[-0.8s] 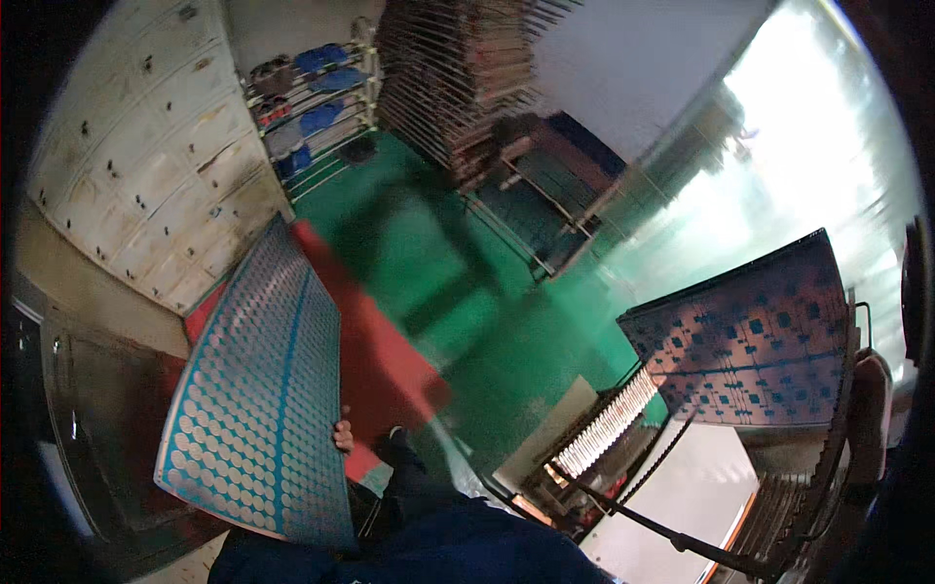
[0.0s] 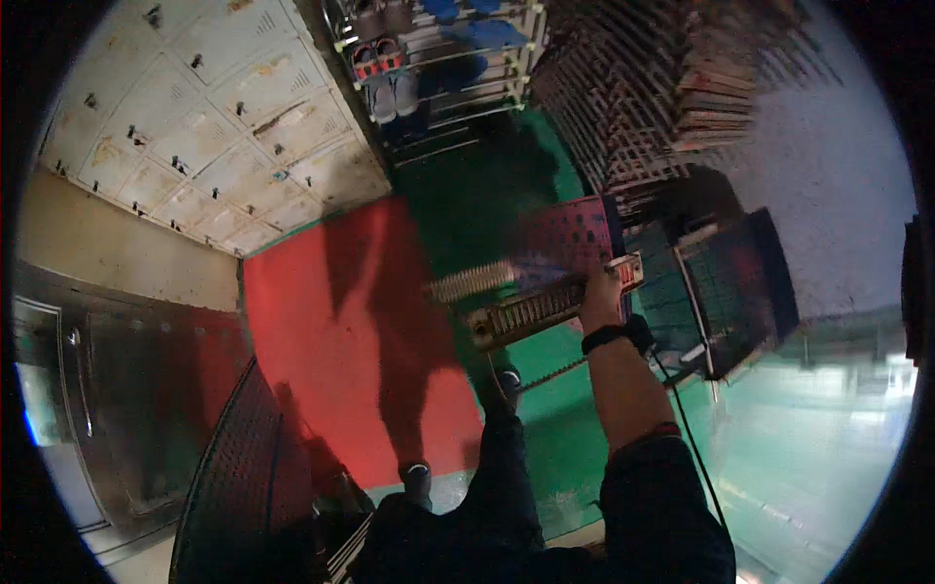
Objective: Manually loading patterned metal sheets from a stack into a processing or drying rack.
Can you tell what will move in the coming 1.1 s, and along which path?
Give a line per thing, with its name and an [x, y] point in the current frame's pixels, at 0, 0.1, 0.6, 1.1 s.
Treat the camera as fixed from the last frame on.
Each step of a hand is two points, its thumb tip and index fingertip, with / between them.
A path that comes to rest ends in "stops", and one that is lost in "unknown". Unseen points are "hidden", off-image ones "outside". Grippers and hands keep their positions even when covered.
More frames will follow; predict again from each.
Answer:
metal sheet with teal circle pattern: [245, 489] [249, 481] [371, 428] [448, 417]
slotted metal rack holding blue-patterned sheets: [541, 285] [534, 277] [520, 255] [516, 195]
left hand: [325, 508]/[346, 507] [339, 499]/[358, 500] [378, 469]/[392, 480] [395, 448]/[398, 464]
right hand: [595, 266]/[592, 273] [579, 278]/[580, 280] [550, 325]/[547, 329] [598, 398]/[596, 395]

